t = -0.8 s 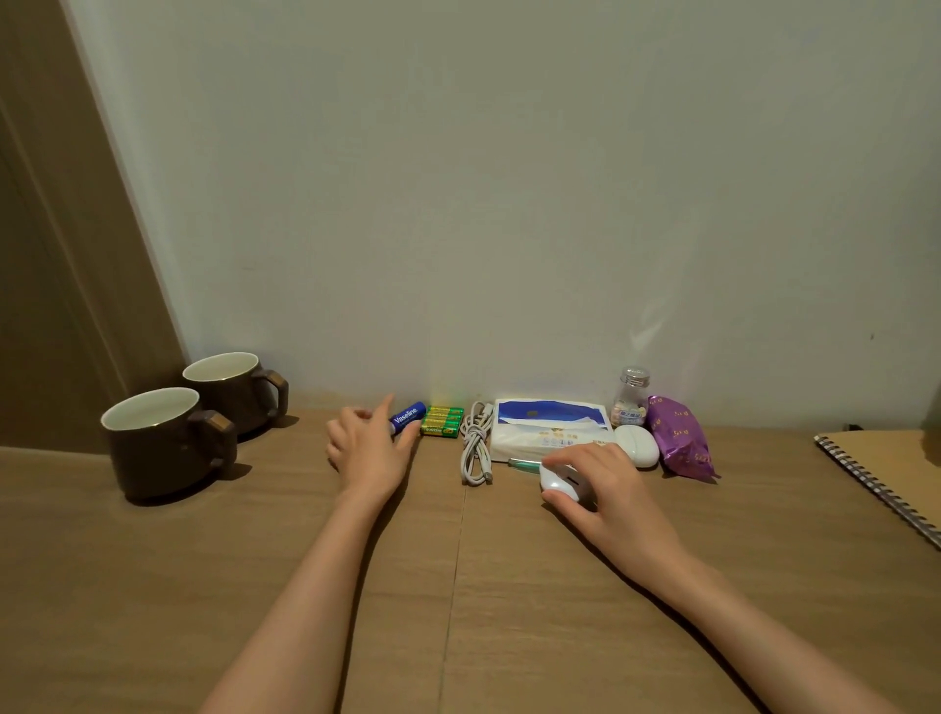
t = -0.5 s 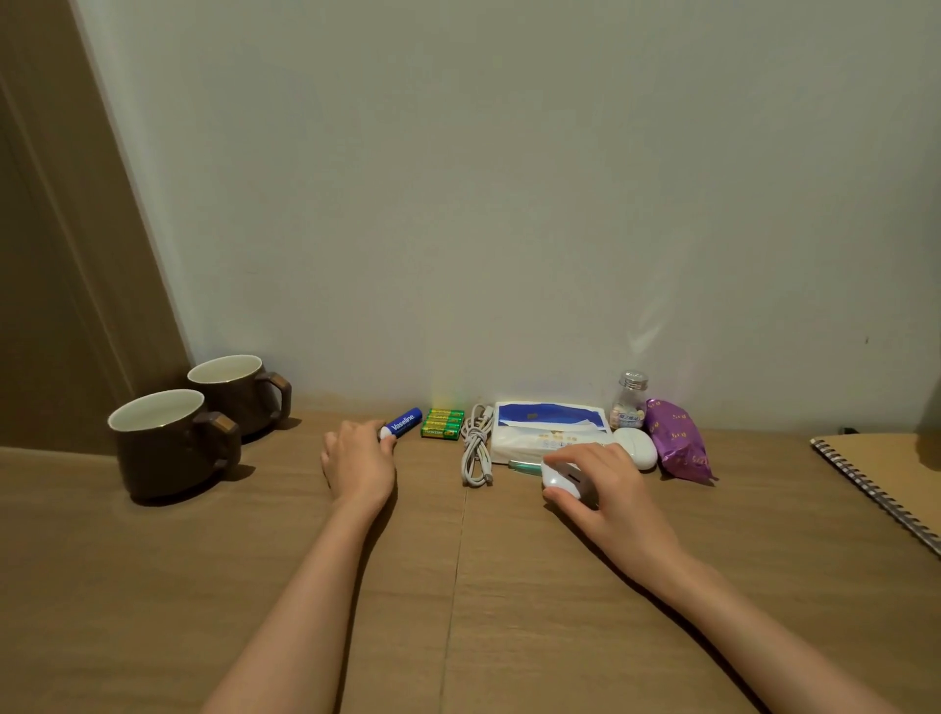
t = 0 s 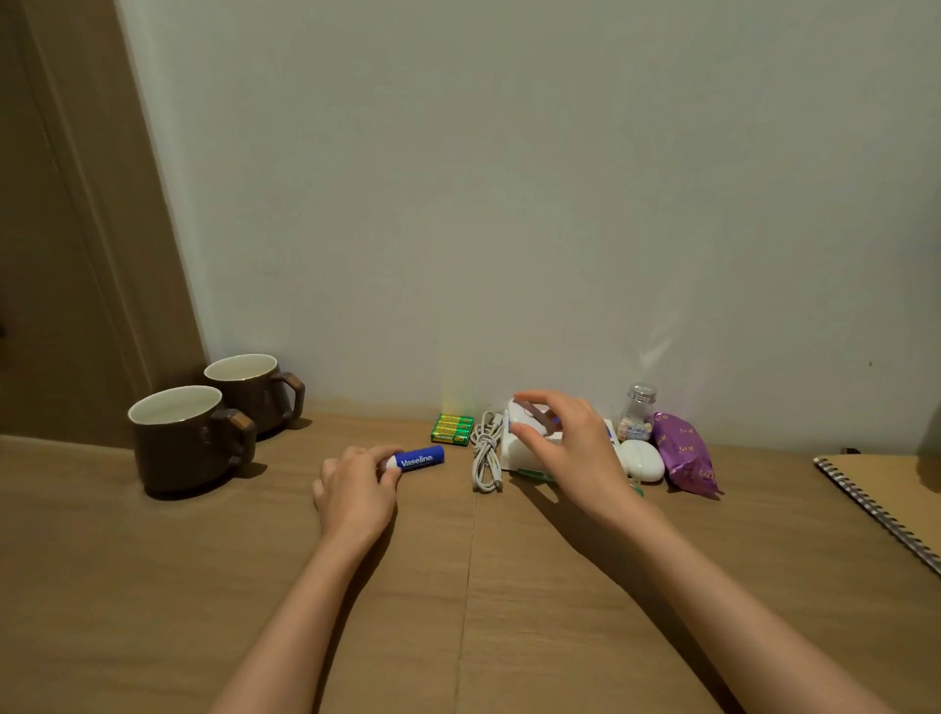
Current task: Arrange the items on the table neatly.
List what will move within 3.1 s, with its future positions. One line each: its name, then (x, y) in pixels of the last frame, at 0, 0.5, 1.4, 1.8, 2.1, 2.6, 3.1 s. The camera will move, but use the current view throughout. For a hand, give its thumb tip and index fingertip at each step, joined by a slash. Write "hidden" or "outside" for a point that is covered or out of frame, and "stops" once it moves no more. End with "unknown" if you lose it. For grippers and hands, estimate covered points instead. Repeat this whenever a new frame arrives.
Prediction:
blue Vaseline lip balm tube: (416, 459) (445, 448) stops
small white plastic gadget: (526, 418) (462, 412) (456, 423) stops
purple packet: (685, 453) (685, 453) (685, 453) (685, 453) (685, 453) (670, 443) (669, 442)
left hand: (395, 457)/(400, 437) (432, 445)/(429, 419) (446, 446)/(433, 423) (444, 445)/(434, 408) stops
right hand: (513, 421)/(512, 393) (457, 412)/(451, 391) (474, 422)/(442, 411) (472, 408)/(447, 385) (601, 397)/(593, 373) (682, 443)/(680, 422) (683, 441)/(684, 418)

